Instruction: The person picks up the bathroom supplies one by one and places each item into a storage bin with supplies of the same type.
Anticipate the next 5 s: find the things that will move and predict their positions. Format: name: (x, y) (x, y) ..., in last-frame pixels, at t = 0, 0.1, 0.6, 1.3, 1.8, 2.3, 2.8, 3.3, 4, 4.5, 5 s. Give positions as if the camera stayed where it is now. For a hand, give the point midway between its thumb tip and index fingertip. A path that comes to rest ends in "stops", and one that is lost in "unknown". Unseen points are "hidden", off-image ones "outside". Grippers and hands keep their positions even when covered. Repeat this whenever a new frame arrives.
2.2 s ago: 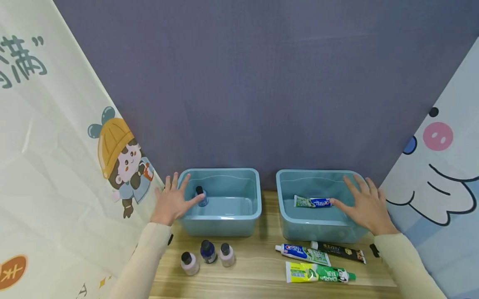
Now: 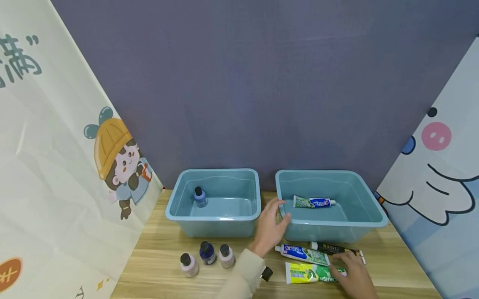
yellow and green toothpaste tube: (319, 273) (319, 273) (319, 274) (319, 275) (319, 276) (320, 275) (324, 267) (329, 253) (332, 236) (333, 222) (329, 210)
right hand: (333, 267) (332, 271) (333, 279) (335, 285) (336, 286) (337, 285) (343, 275) (351, 262) (356, 243) (352, 227) (351, 215)

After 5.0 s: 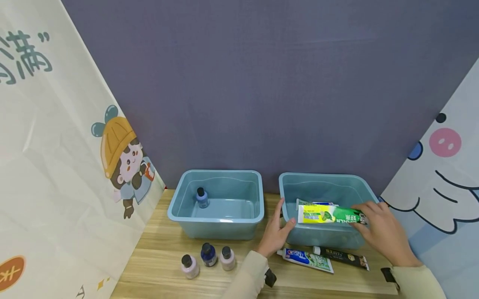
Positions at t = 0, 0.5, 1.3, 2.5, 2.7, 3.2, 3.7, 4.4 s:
yellow and green toothpaste tube: (333, 215) (330, 206) (327, 196) (324, 192) (323, 193) (323, 193) (319, 197) (326, 219)
right hand: (356, 220) (353, 211) (349, 199) (343, 192) (343, 193) (341, 194) (339, 198) (335, 194)

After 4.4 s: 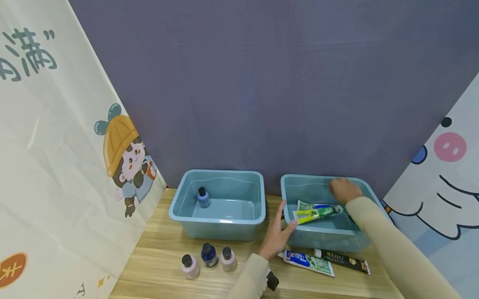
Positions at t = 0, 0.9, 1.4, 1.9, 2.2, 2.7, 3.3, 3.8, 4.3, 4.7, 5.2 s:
right hand: (337, 196) (338, 200) (335, 200) (335, 202) (338, 205) (340, 220) (328, 249) (315, 255) (308, 259) (305, 261) (304, 262)

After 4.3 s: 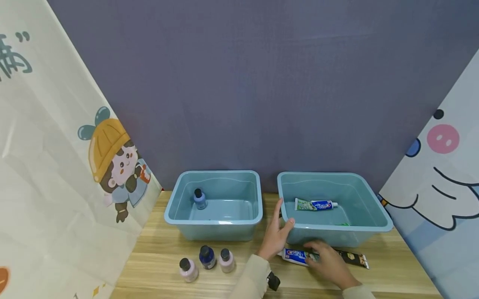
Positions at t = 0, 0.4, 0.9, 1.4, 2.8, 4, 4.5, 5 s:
blue Crest toothpaste tube: (305, 258) (305, 258) (305, 259) (305, 260) (310, 258) (321, 254) (324, 252) (326, 250)
right hand: (308, 257) (305, 259) (304, 261) (304, 262) (309, 259) (322, 256) (326, 254) (327, 253)

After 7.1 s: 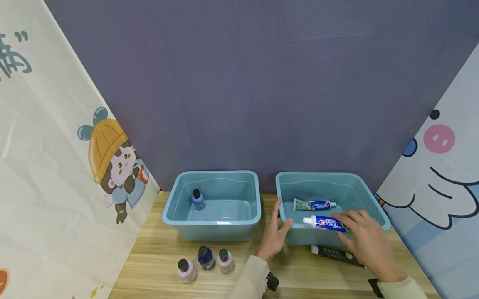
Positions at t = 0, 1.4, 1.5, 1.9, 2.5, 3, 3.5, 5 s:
blue Crest toothpaste tube: (335, 224) (334, 202) (334, 200) (331, 196) (328, 189) (326, 187) (324, 188) (319, 198)
right hand: (336, 225) (338, 204) (337, 202) (335, 198) (332, 190) (330, 189) (326, 190) (323, 199)

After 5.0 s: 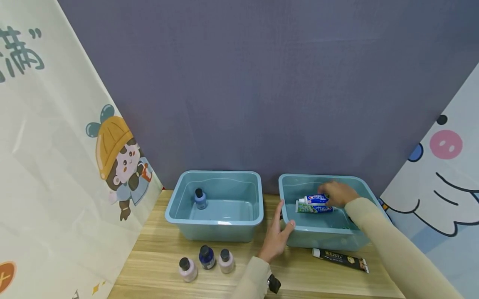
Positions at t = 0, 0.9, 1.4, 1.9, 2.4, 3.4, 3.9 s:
blue Crest toothpaste tube: (322, 200) (320, 207) (324, 223) stops
right hand: (326, 202) (325, 210) (327, 204) (332, 200) (353, 223) (339, 261) (337, 263)

